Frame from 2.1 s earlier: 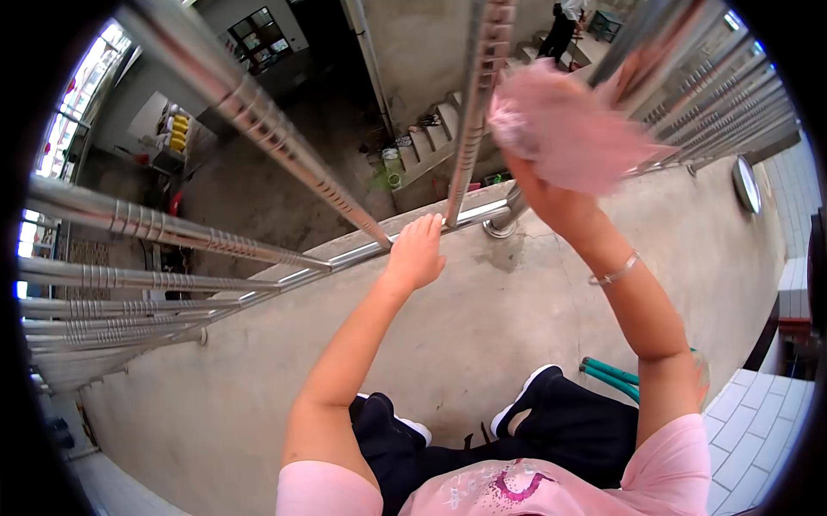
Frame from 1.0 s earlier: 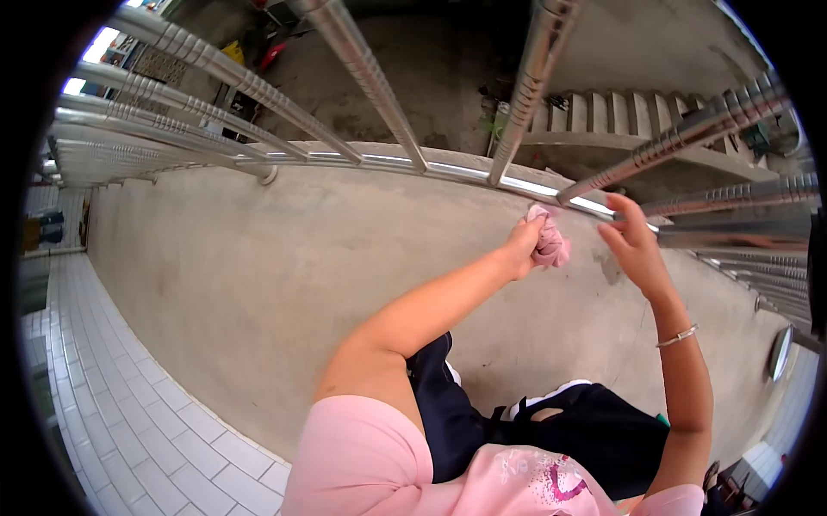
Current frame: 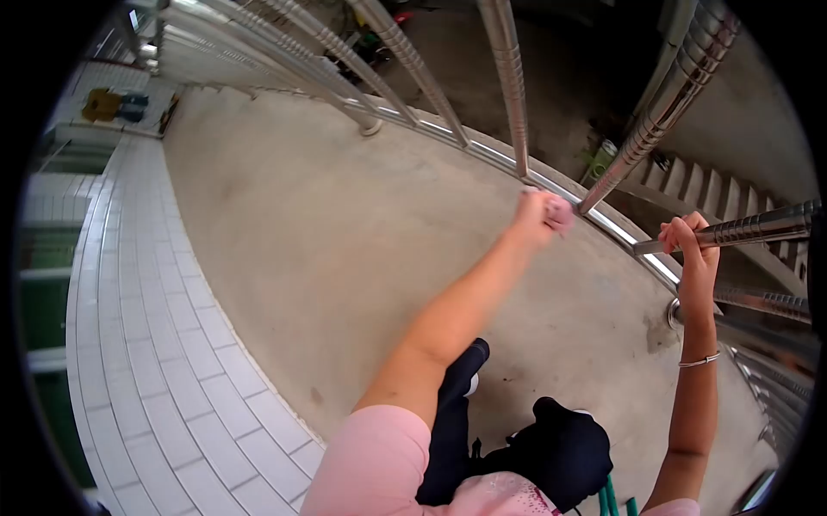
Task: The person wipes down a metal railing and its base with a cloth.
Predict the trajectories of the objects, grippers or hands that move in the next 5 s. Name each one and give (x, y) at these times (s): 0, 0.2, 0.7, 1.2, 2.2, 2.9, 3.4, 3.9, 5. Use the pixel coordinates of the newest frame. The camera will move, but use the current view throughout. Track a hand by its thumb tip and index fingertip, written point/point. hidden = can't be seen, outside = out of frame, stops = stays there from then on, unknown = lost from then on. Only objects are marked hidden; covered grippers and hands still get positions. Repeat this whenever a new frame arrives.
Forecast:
pink cloth: (557, 213) (563, 215) (507, 179) (390, 126) (361, 120) (315, 146) (332, 123) (353, 129) (348, 122)
left hand: (558, 195)/(543, 201) (554, 192)/(546, 198) (503, 160)/(498, 151) (387, 113)/(382, 119) (357, 109)/(361, 104) (305, 139)/(310, 133) (322, 115)/(329, 113) (352, 107)/(351, 112) (342, 108)/(346, 110)
right hand: (677, 217)/(678, 238) (677, 218)/(678, 238) (679, 223)/(674, 236) (666, 241)/(679, 253) (392, 132)/(401, 114) (405, 123)/(409, 117) (402, 122)/(408, 116) (403, 129)/(426, 128) (388, 125)/(382, 102)

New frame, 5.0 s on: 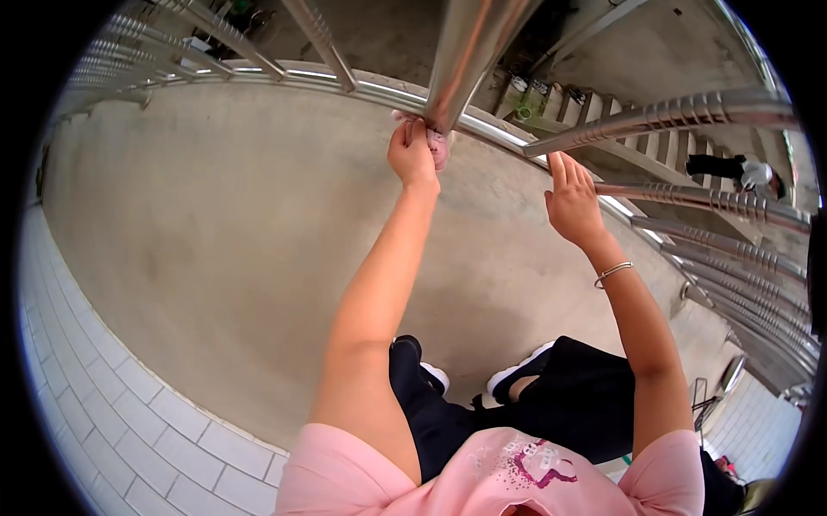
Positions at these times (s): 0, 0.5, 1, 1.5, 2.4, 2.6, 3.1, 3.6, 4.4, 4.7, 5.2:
pink cloth: (434, 147) (435, 143) (441, 145) (524, 78) outside (479, 57) (406, 163) (428, 143) (443, 176) (405, 131) (442, 158)
left hand: (415, 117)/(422, 122) (425, 127)/(428, 128) (423, 138)/(417, 130) (555, 84)/(514, 63) (584, 28)/outside (506, 87)/(506, 78) (399, 148)/(399, 146) (417, 134)/(416, 116) (434, 156)/(428, 143) (419, 144)/(412, 126) (453, 172)/(453, 156)
right hand: (554, 184)/(553, 148) (552, 172)/(549, 156) (549, 171)/(552, 161) (512, 151)/(523, 133) (550, 170)/(544, 150) (553, 170)/(549, 157) stops

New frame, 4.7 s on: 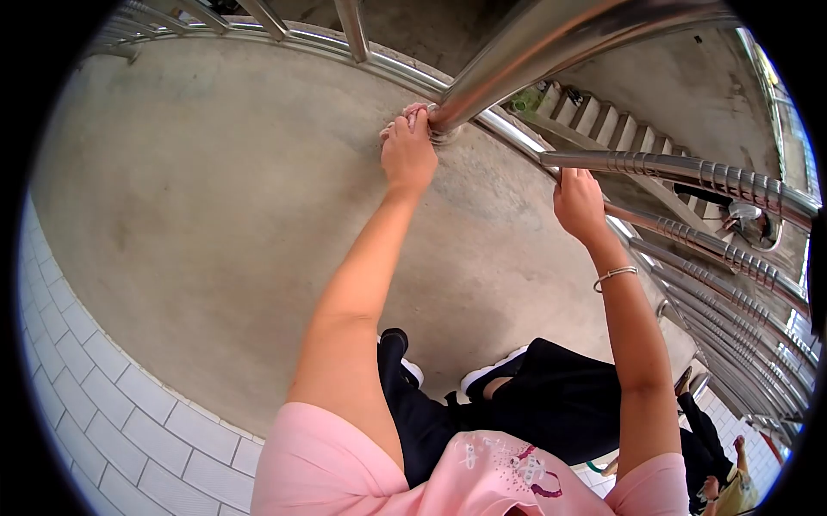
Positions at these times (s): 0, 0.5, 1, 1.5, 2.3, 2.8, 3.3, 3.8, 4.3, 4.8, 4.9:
pink cloth: (411, 115) (448, 150) (406, 134) (426, 139) (397, 133) (406, 135) (421, 139) (433, 139) (428, 160) (483, 174) (479, 186)
left hand: (424, 130)/(419, 110) (458, 166)/(460, 149) (433, 149)/(433, 139) (443, 153)/(446, 141) (417, 149)/(422, 128) (436, 152)/(442, 134) (444, 152)/(446, 140) (451, 157)/(463, 139) (470, 146)/(458, 130) (477, 138)/(470, 137) (473, 144)/(462, 134)

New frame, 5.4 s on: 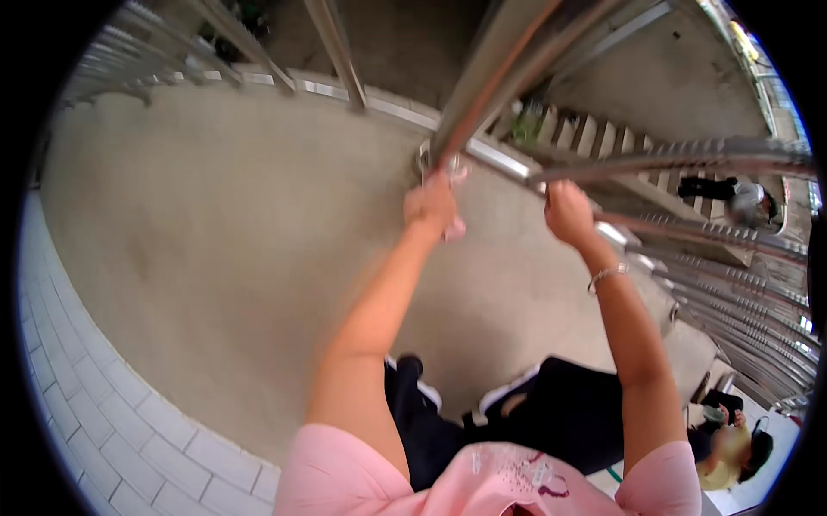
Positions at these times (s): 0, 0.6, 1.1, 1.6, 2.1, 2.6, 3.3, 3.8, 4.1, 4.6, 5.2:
pink cloth: (455, 213) (453, 211) (455, 232) (439, 223) (430, 208) (447, 219) (467, 227) (490, 197) (455, 210) (428, 197) (454, 186)
left hand: (449, 195)/(443, 186) (447, 201)/(435, 172) (460, 203)/(437, 176) (445, 198)/(431, 164) (433, 179)/(425, 146) (456, 195)/(436, 182) (465, 188)/(448, 158) (475, 164)/(463, 159) (452, 191)/(447, 166) (416, 185)/(418, 158) (469, 204)/(449, 176)

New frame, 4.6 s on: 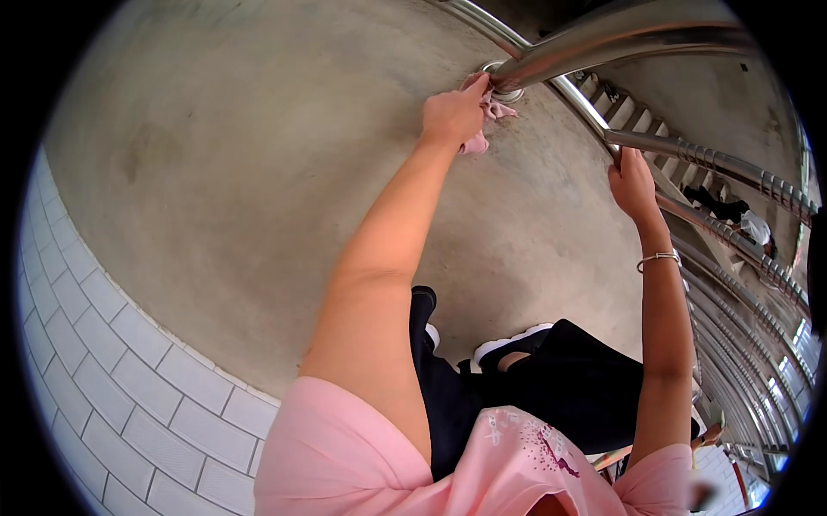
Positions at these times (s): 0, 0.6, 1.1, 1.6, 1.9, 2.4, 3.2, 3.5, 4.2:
pink cloth: (486, 119) (518, 115) (521, 181) (507, 113) (573, 197) (500, 98) (503, 100) (495, 108) (485, 54)
left hand: (477, 101)/(484, 74) (530, 139)/(515, 103) (535, 150)/(524, 146) (534, 110)/(528, 99) (572, 172)/(567, 181) (523, 107)/(523, 89) (508, 123)/(510, 110) (486, 113)/(482, 93) (497, 78)/(496, 64)

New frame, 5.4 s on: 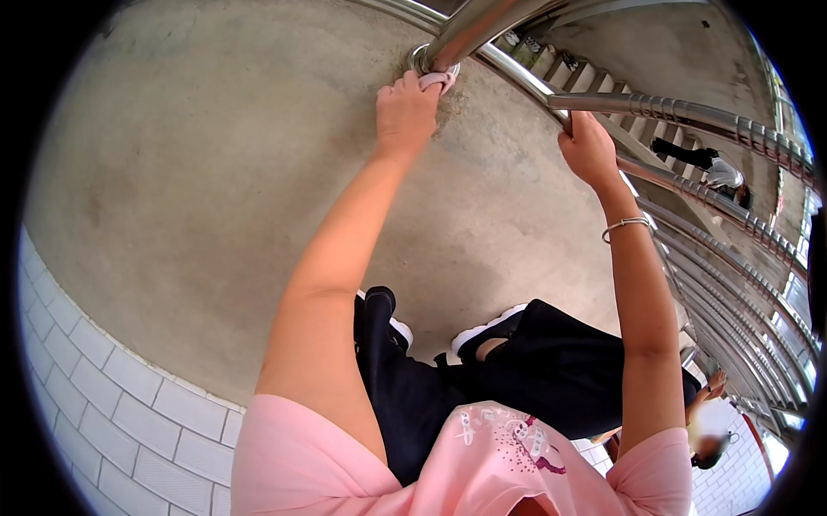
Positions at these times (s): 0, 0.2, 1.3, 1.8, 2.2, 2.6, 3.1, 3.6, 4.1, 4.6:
pink cloth: (437, 81) (416, 73) (383, 101) (448, 135) (485, 108) (465, 110) (443, 105) (427, 63) (511, 163) (431, 79)
left hand: (428, 95)/(432, 83) (406, 85)/(411, 74) (430, 87)/(424, 79) (465, 93)/(455, 86) (499, 75)/(501, 95) (471, 88)/(459, 91) (431, 96)/(437, 82) (425, 47)/(433, 53) (514, 131)/(517, 147) (406, 54)/(408, 50)

